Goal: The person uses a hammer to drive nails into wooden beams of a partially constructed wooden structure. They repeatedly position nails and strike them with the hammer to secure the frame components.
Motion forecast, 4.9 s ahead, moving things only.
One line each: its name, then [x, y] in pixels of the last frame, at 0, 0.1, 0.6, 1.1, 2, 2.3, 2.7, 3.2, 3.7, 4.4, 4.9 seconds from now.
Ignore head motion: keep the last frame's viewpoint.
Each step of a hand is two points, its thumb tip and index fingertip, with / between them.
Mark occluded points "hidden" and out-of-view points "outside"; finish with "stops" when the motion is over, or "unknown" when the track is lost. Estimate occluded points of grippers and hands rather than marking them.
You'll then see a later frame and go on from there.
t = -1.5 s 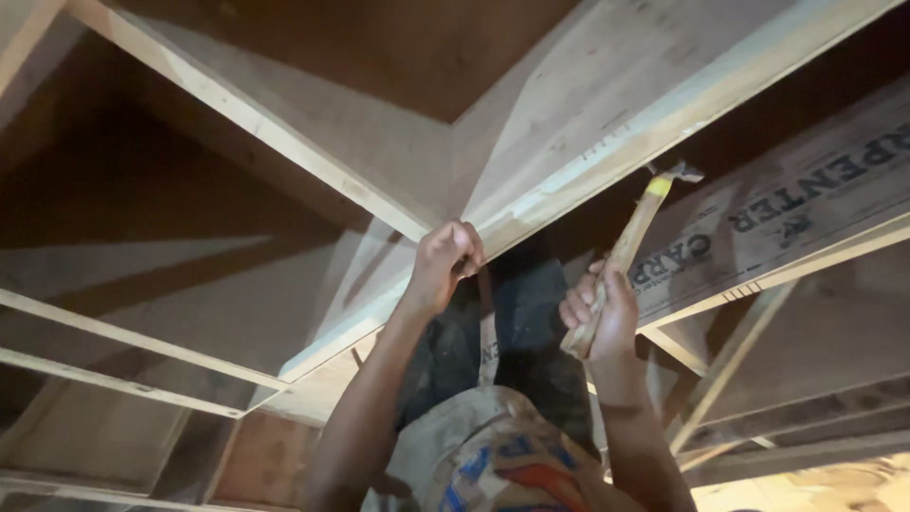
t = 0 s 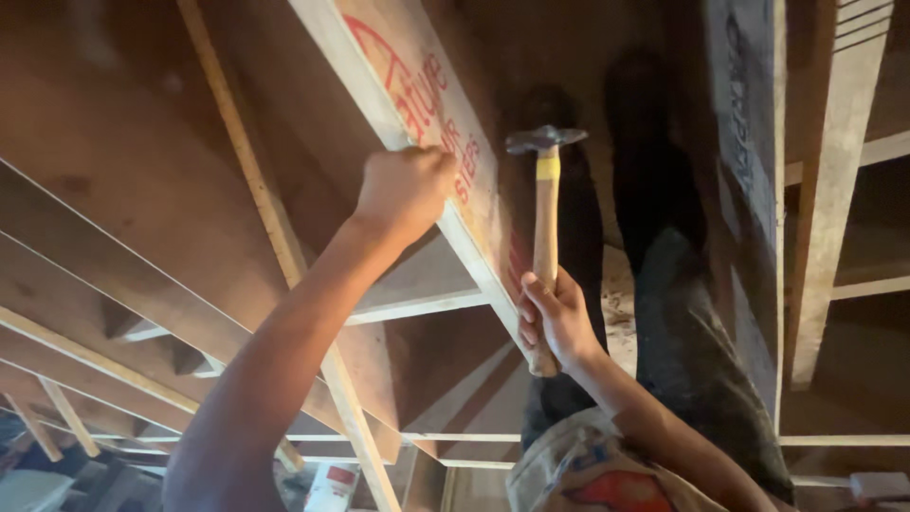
wooden-handled hammer with yellow band: [546, 216] [547, 211] [523, 205] [555, 172] [552, 206] [531, 162] [457, 165] [454, 138] [554, 96] [414, 110] [572, 112]
small steel nail: hidden hidden [467, 121] [433, 114] [170, 202] [170, 202] [170, 202] hidden hidden hidden hidden
left hand: [445, 172]/[445, 173] [448, 143]/[442, 148] [423, 140]/[421, 148] [410, 139]/[411, 143] [493, 262]/[474, 248] [479, 252]/[462, 241] [466, 242]/[452, 228] [455, 240]/[447, 227] [463, 233]/[458, 242] [465, 233]/[459, 246] [463, 241]/[457, 256]
right hand: [528, 272]/[532, 285] [528, 270]/[531, 281] [519, 273]/[512, 280] [535, 245]/[528, 247] [554, 253]/[542, 259] [527, 238]/[512, 233] [457, 238]/[448, 238] [444, 231]/[443, 227] [485, 197]/[477, 198] [404, 196]/[404, 203] [512, 166]/[468, 189]

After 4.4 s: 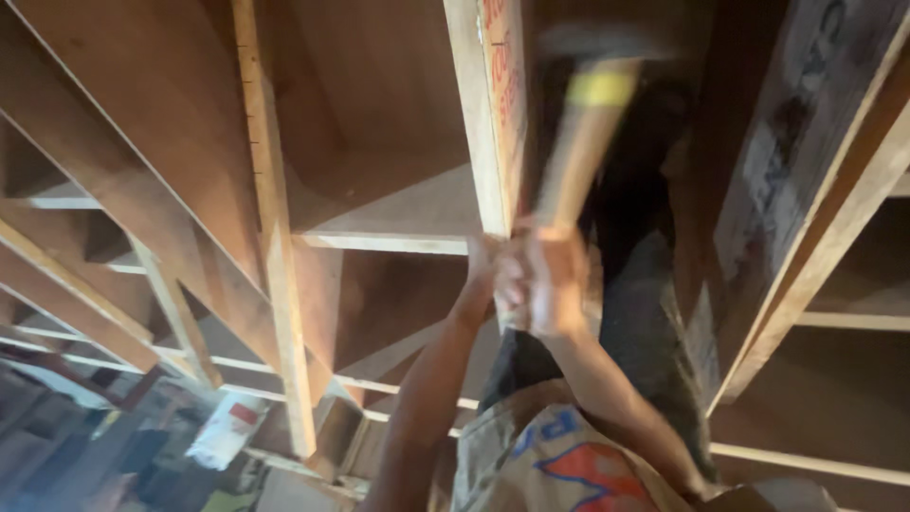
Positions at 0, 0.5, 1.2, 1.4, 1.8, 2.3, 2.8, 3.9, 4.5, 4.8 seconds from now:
wooden-handled hammer with yellow band: [580, 146] [764, 210] [591, 158] [758, 155] [567, 206] [660, 207] [647, 220] [648, 211] [682, 173] [682, 182]
bunch of small nails: hidden hidden hidden hidden hidden [431, 232] [513, 204] [547, 175] [574, 215] [585, 232]
left hand: [518, 250]/[508, 260] [509, 255]/[500, 268] [508, 255]/[496, 272] [504, 244]/[493, 260] [507, 229]/[494, 244] [421, 233]/[425, 223] [513, 194]/[516, 174] [522, 167]/[554, 166] [581, 188]/[604, 186] [572, 194]/[600, 193]
right hand: [544, 231]/[529, 231] [672, 236]/[609, 240] [549, 246]/[537, 247] [673, 226]/[647, 220] [552, 267]/[538, 276] [643, 261]/[635, 272] [637, 262]/[632, 273] [628, 252]/[627, 265] [614, 254]/[614, 250] [601, 257]/[620, 248]

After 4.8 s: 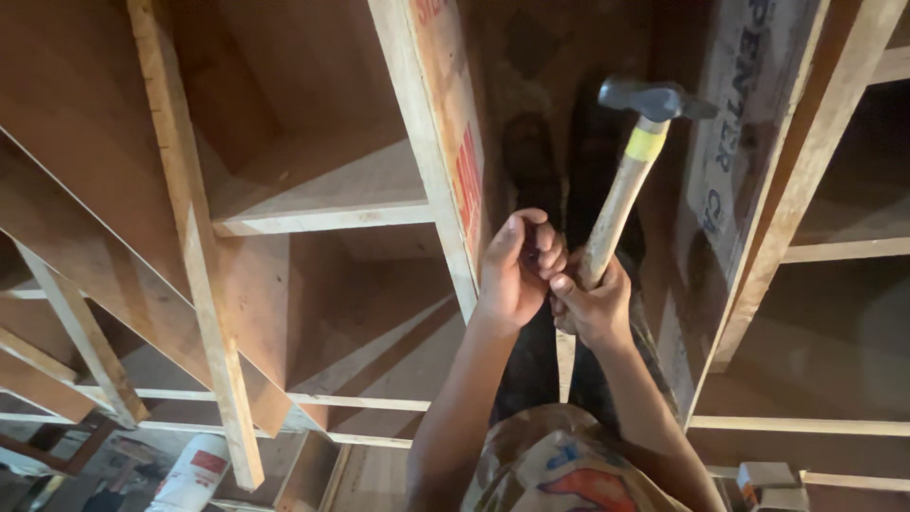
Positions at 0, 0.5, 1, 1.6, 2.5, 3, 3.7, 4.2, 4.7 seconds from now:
wooden-handled hammer with yellow band: [620, 196] [610, 183] [612, 196] [569, 202] [527, 209] [575, 198] [568, 185] [580, 158] [688, 154]
bunch of small nails: [530, 253] [544, 262] [489, 222] hidden hidden hidden hidden hidden hidden
small steel nail: hidden hidden hidden hidden [524, 130] [500, 90] stops
left hand: [514, 218]/[541, 215] [536, 232]/[546, 219] [470, 223]/[471, 219] [469, 132]/[465, 125] [452, 127]/[450, 112] [416, 132]/[411, 123] [494, 252]/[480, 233] [499, 242]/[488, 226] [493, 239]/[482, 224]
right hand: [552, 274]/[571, 264] [534, 282]/[573, 251] [545, 296]/[569, 272] [519, 301]/[545, 283] [521, 279]/[521, 291] [555, 277]/[542, 285] [545, 261]/[539, 269] [571, 245]/[557, 247] [638, 241]/[620, 236]

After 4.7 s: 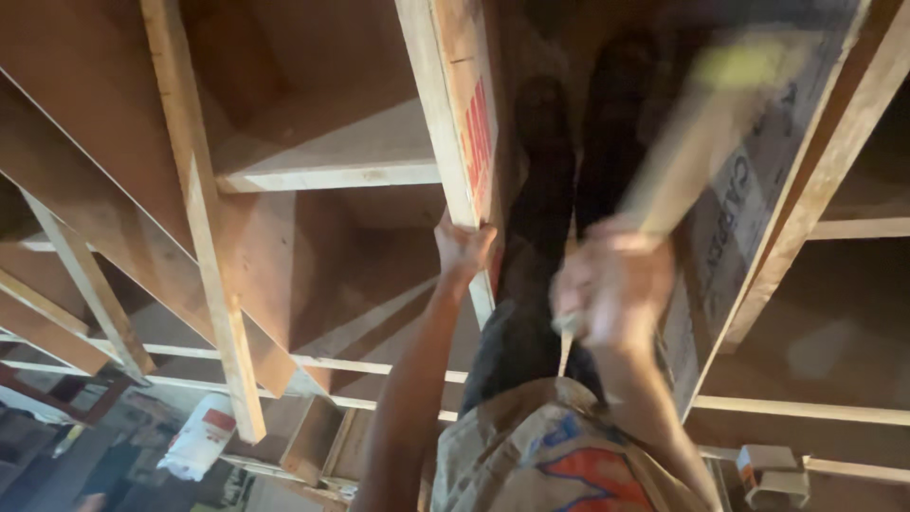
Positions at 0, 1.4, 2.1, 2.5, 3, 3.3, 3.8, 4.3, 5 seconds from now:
wooden-handled hammer with yellow band: [690, 142] [753, 205] [556, 173] [650, 163] [627, 176] [623, 180] [625, 186] [546, 157] [486, 149]
bunch of small nails: hidden hidden hidden [441, 210] [432, 183] [451, 175] [422, 135] [396, 98] hidden
small steel nail: hidden hidden hidden hidden hidden hidden [438, 149] [435, 114] [431, 65]
left hand: [489, 219]/[480, 204] [490, 223]/[482, 210] [495, 214]/[482, 199] [427, 195]/[436, 189] [434, 183]/[434, 163] [430, 169]/[441, 166] [437, 158]/[438, 139] [427, 97]/[420, 80] [407, 76]/[419, 48]
right hand: [630, 233]/[612, 227] [601, 220]/[585, 214] [550, 240]/[531, 249] [640, 220]/[618, 231] [623, 229]/[607, 240] [617, 233]/[604, 242] [611, 236]/[604, 246] [531, 229]/[536, 238] [485, 222]/[486, 237]

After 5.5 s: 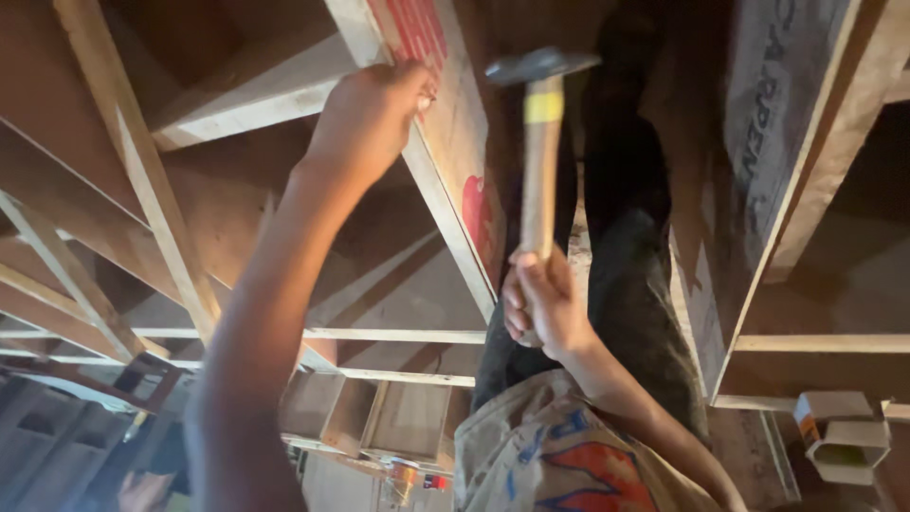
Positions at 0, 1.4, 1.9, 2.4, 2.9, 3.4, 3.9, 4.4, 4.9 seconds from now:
wooden-handled hammer with yellow band: [540, 171] [596, 138] [489, 155] [598, 119] [735, 130] [874, 275] [795, 182] [772, 179] [737, 184]
bunch of small nails: hidden hidden hidden hidden hidden hidden [526, 218] [619, 201] [641, 188]
left hand: [426, 100]/[423, 86] [489, 175]/[475, 165] [465, 167]/[471, 158] [482, 183]/[475, 171] [483, 180]/[471, 166] [408, 182]/[424, 177] [513, 217]/[521, 169] [580, 170]/[645, 156] [610, 148]/[649, 154]
right hand: [527, 253]/[517, 258] [519, 219]/[510, 224] [478, 252]/[474, 256] [507, 229]/[493, 235] [641, 204]/[600, 201] [748, 264]/[760, 248] [682, 210]/[697, 213] [645, 221]/[700, 207] [650, 219]/[695, 208]

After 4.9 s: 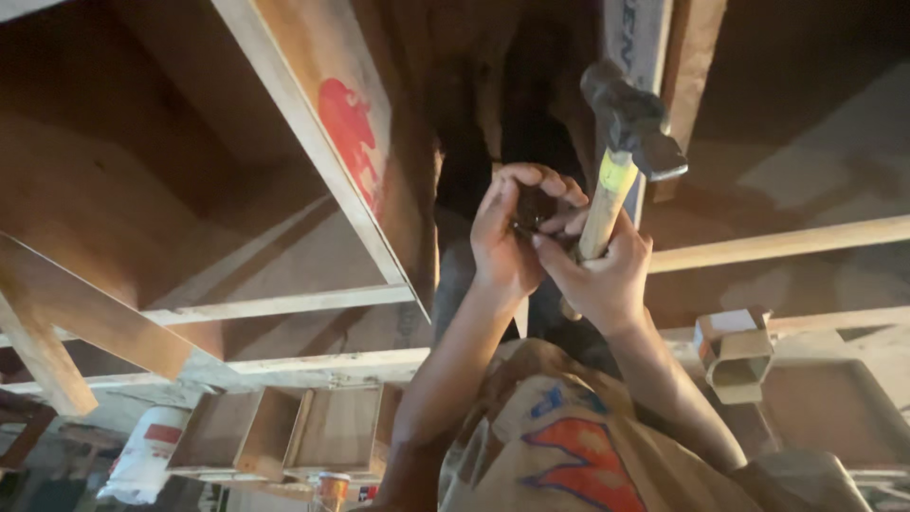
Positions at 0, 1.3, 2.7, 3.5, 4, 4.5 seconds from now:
wooden-handled hammer with yellow band: [603, 210] [628, 220] [463, 210] [501, 196] [493, 171] [579, 136]
bunch of small nails: [530, 216] [505, 256] hidden hidden hidden hidden
small steel nail: hidden [542, 244] [438, 147] [411, 114] [411, 114] hidden
left hand: [503, 183]/[534, 188] [547, 258]/[536, 247] [408, 142]/[396, 148] [377, 225]/[402, 213] [459, 222]/[449, 226] [452, 218]/[450, 224]
right hand: [542, 242]/[574, 231] [557, 253]/[577, 241] [460, 256]/[463, 264] [495, 242]/[480, 241] [489, 224]/[476, 225] [531, 205]/[517, 191]

